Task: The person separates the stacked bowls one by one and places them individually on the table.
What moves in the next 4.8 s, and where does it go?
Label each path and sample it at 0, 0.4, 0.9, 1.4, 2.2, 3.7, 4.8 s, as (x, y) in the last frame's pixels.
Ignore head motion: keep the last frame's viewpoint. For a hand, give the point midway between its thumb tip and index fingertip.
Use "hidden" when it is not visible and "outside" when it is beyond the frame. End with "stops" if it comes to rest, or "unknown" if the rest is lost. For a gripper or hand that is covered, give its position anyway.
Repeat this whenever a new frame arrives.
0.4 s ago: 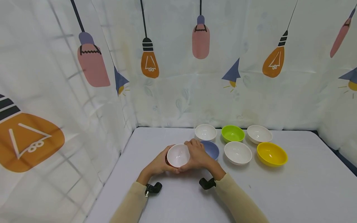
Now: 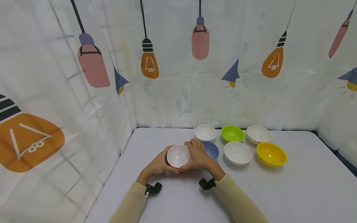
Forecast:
white bowl: (178, 156) (178, 156) (179, 154) (182, 150) (187, 145) (177, 154) (176, 152)
orange bowl: hidden hidden (171, 164) (176, 161) (171, 153) (176, 134) (178, 133)
left hand: (173, 160) (173, 161) (173, 160) (173, 159) (167, 153) (168, 134) (167, 134)
right hand: (175, 159) (175, 159) (176, 156) (179, 151) (183, 147) (175, 155) (172, 154)

